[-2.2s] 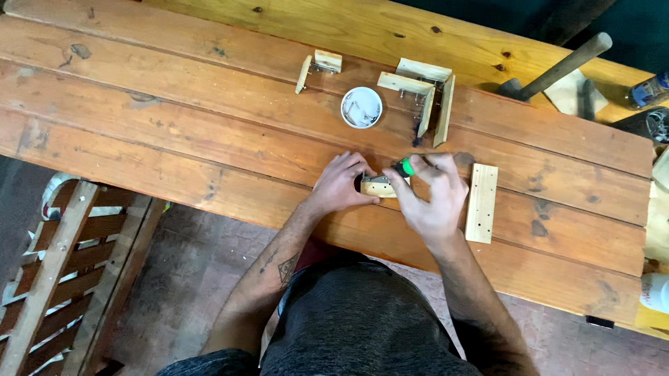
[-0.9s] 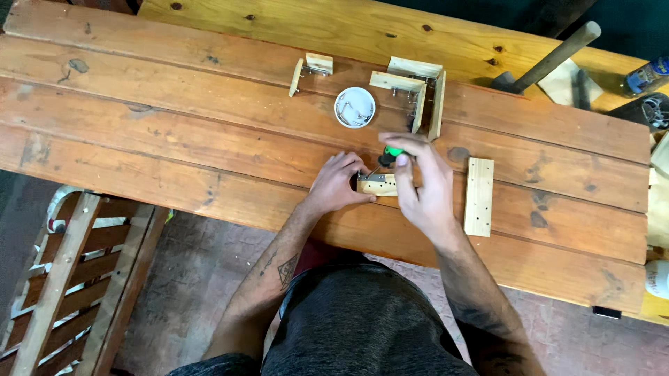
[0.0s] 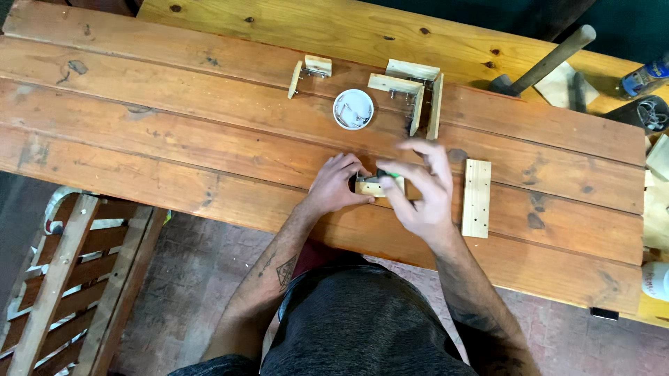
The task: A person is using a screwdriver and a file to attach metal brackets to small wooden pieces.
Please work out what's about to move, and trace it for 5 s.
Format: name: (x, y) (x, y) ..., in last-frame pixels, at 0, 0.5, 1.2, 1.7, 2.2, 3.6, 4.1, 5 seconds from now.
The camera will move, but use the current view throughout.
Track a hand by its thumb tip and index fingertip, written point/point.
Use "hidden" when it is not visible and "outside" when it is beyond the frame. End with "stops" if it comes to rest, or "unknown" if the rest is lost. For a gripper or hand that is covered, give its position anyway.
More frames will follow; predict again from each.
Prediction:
green and black screwdriver: (385, 173) (388, 169) (428, 181) (424, 203) (414, 150) (492, 261) (512, 249) (520, 247)
medium wooden block with drilled holes: (378, 186) (378, 186) (379, 187) (379, 187) (380, 188) (436, 195) (477, 183) (489, 181)
metal L-shaped bracket: (367, 179) (367, 179) (368, 178) (359, 180) (367, 180) (358, 175) (357, 177) (351, 171)
left hand: (371, 202)/(367, 178) (371, 202)/(367, 178) (371, 202)/(366, 177) (368, 202)/(360, 176) (371, 204)/(366, 177) (353, 170)/(359, 160) (355, 166)/(355, 162) (351, 166)/(353, 161)
right hand: (400, 173)/(382, 161) (385, 173)/(386, 150) (394, 146)/(389, 140) (365, 184)/(369, 180) (360, 125)/(360, 122) (430, 216)/(450, 204) (470, 201)/(497, 194) (472, 195)/(508, 183)

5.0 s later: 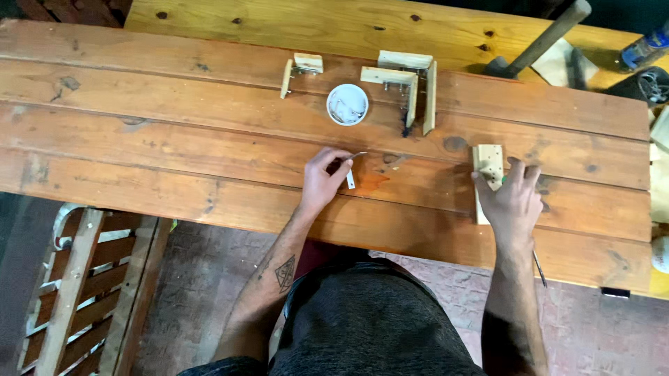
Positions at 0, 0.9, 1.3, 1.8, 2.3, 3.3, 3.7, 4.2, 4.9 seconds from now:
green and black screwdriver: (526, 232) (410, 220) (408, 224) (412, 217) (425, 207) (405, 194) (397, 191) (376, 145) (339, 117)
metal L-shaped bracket: (349, 167) (193, 65) (200, 58) stops
small square wooden piece: (308, 63) (308, 63) (308, 63) (308, 63) (316, 80) (349, 163) stops
small rectangular wooden piece: (286, 78) (286, 78) (286, 78) (291, 77) (284, 89) (342, 140) (346, 139) (344, 132) (345, 133)
metal L-shaped bracket: (299, 71) (299, 71) (299, 71) (299, 71) (303, 89) (340, 160) stops
left hand: (349, 162)/(351, 157) (194, 67)/(196, 61) (203, 63)/(204, 58) (297, 92)/(284, 64) (284, 101)/(280, 88) (336, 148)/(335, 137) (330, 156)/(326, 147) (338, 172)/(338, 148) (340, 169)/(337, 148)
right hand: (474, 183)/(509, 168) (357, 187)/(373, 191) (357, 185)/(373, 190) (358, 182)/(374, 188) (361, 188)/(377, 188) (351, 183)/(348, 170) (348, 180)/(347, 170) (367, 160)/(360, 133) (336, 112)/(343, 91)

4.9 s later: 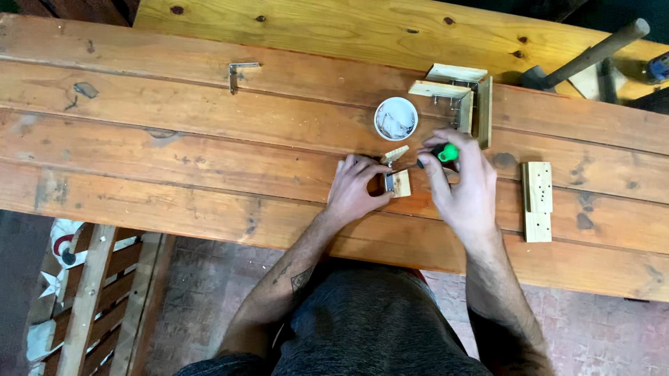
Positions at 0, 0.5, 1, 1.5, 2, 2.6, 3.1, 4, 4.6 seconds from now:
green and black screwdriver: (429, 159) (427, 157) (407, 170) (395, 168) (409, 163) (415, 161) (420, 167) (424, 170) (432, 167)
right hand: (424, 153)/(437, 133) (417, 154)/(431, 134) (399, 171)/(414, 158) (382, 178)/(390, 155) (407, 165)/(414, 152) (410, 158)/(417, 151) (421, 162)/(419, 154) (439, 171)/(430, 157) (446, 169)/(435, 150)

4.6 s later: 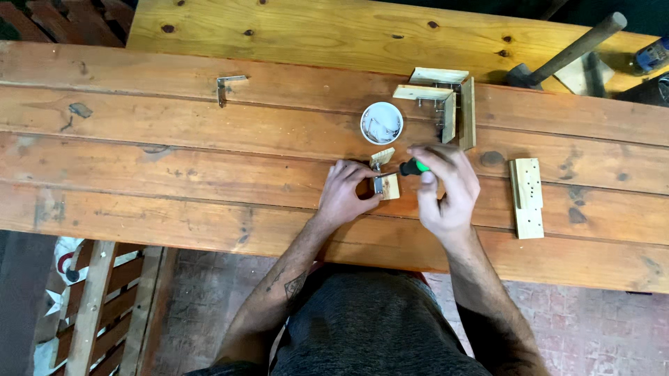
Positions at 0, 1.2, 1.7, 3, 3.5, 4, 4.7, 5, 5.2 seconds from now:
green and black screwdriver: (408, 168) (410, 175) (433, 174) (434, 163) (441, 134) (412, 177) (407, 178) (397, 186) (394, 185)
right hand: (421, 169)/(409, 151) (408, 180)/(423, 168) (431, 168)/(423, 151) (394, 128)/(394, 121) (436, 144)/(428, 103) (404, 169)/(413, 157) (397, 181)/(398, 160) (387, 195)/(388, 166) (384, 194)/(386, 168)

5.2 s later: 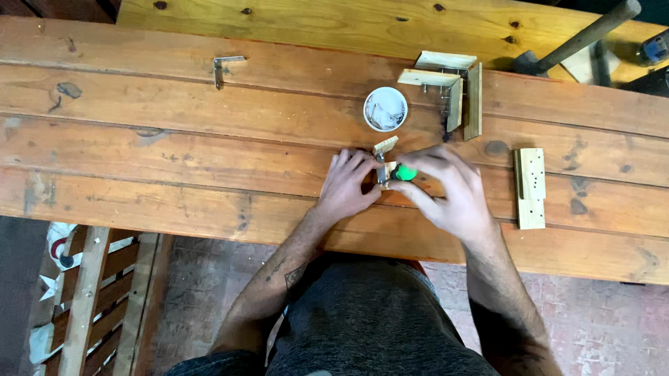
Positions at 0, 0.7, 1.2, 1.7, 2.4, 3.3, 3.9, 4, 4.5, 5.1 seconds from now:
green and black screwdriver: (401, 174) (404, 175) (406, 183) (406, 181) (403, 186) (399, 198) (450, 202) (447, 201) (448, 190) (456, 138)
right hand: (390, 183)/(394, 157) (399, 181)/(408, 168) (401, 190)/(402, 176) (410, 185)/(402, 173) (400, 195)/(395, 182) (390, 209)/(387, 191) (392, 185)/(389, 179) (388, 191)/(388, 180) (391, 180)/(394, 172) (397, 118)/(394, 110)

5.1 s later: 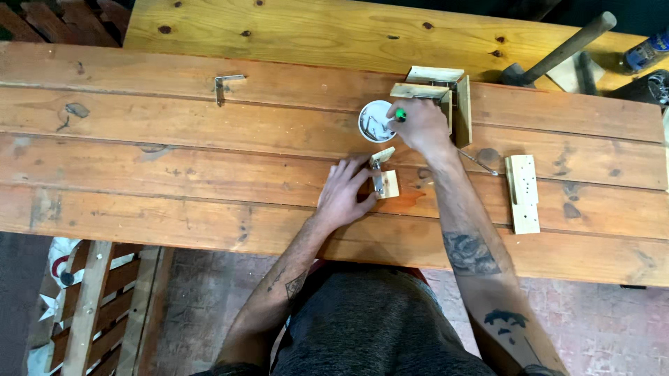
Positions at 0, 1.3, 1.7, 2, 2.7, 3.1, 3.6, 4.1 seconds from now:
green and black screwdriver: (447, 144) (512, 235) (576, 180) (584, 179) (457, 194) (450, 203) (461, 164) (444, 160)
small square wooden piece: (389, 184) (464, 189) (529, 133) stops
small rectangular wooden piece: (383, 156) (365, 161) (368, 158) (369, 158) (380, 192) (382, 185) stops
metal L-shaped bracket: (377, 180) (364, 175) (366, 170) (366, 171) (376, 188) (380, 179) stops
left hand: (375, 196)/(374, 178) (361, 176)/(365, 180) (362, 180)/(363, 177) (369, 187)/(364, 169) (372, 210)/(374, 183) (376, 202)/(376, 169) (379, 196)/(380, 174) (379, 199)/(380, 178)
right hand: (390, 127)/(386, 119) (449, 200)/(464, 179) (516, 141)/(540, 121) (510, 139)/(541, 119) (392, 207)/(393, 185) (392, 199)/(395, 176) (444, 166)/(440, 138) (445, 150)/(451, 142)

